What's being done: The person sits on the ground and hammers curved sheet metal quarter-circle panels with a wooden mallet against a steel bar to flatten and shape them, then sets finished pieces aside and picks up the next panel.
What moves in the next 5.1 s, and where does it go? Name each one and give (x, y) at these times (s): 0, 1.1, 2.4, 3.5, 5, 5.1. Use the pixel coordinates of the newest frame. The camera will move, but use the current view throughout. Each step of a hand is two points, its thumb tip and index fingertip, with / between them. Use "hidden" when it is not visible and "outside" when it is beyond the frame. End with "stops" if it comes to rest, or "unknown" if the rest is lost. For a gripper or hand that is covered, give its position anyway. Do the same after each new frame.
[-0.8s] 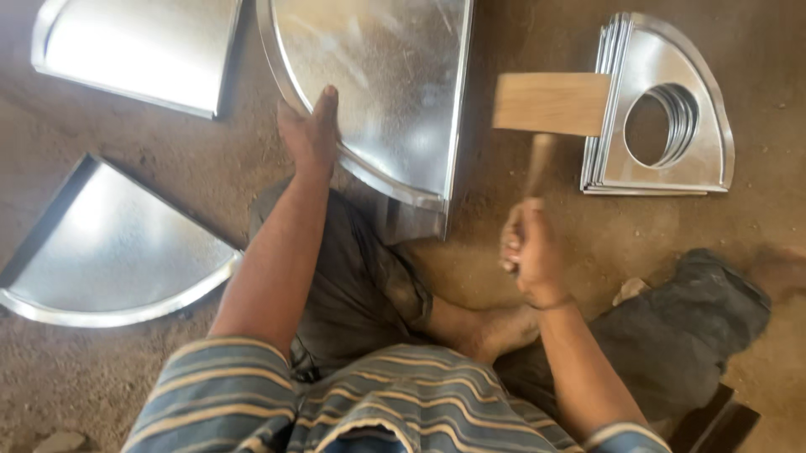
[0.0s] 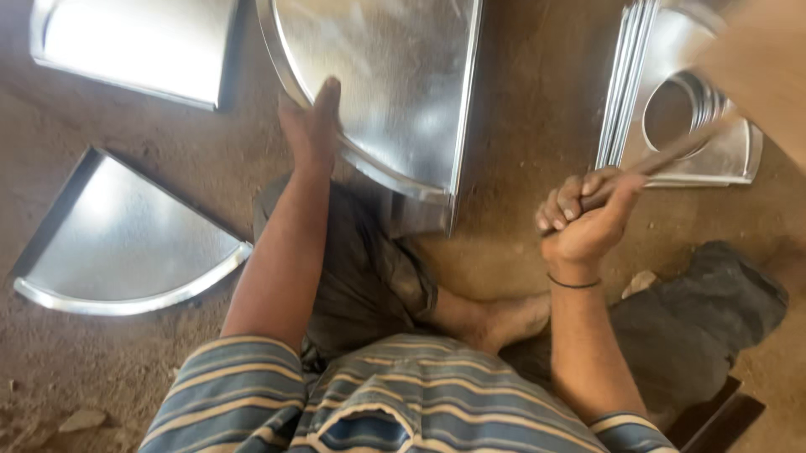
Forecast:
wooden mallet: (762, 86) (771, 63) (759, 16) (586, 51) (520, 183) (532, 196)
left hand: (332, 78)/(317, 70) (328, 81)/(314, 80) (325, 78)/(306, 76) (325, 76)/(306, 69) (323, 68)/(302, 57) (324, 68)/(302, 54)
right hand: (605, 176)/(560, 194) (590, 119)/(556, 151) (596, 88)/(558, 116) (554, 145)/(524, 175) (523, 263)/(498, 281) (500, 265)/(484, 287)

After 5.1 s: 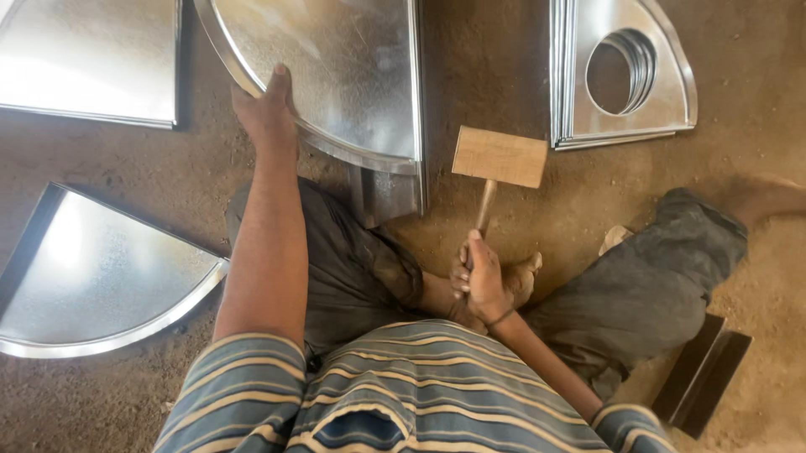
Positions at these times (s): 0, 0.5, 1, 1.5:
wooden mallet: (497, 162) (490, 186) stops
quarter-circle sheet metal panel: (331, 53) (328, 66) (334, 79) (337, 78)
left hand: (277, 66)/(254, 58) (247, 87)/(244, 89) (259, 51)/(250, 63) (303, 105)/(253, 19)
right hand: (478, 233)/(468, 258) (464, 245)/(469, 258) (464, 245)/(469, 257) (480, 237)/(468, 254)

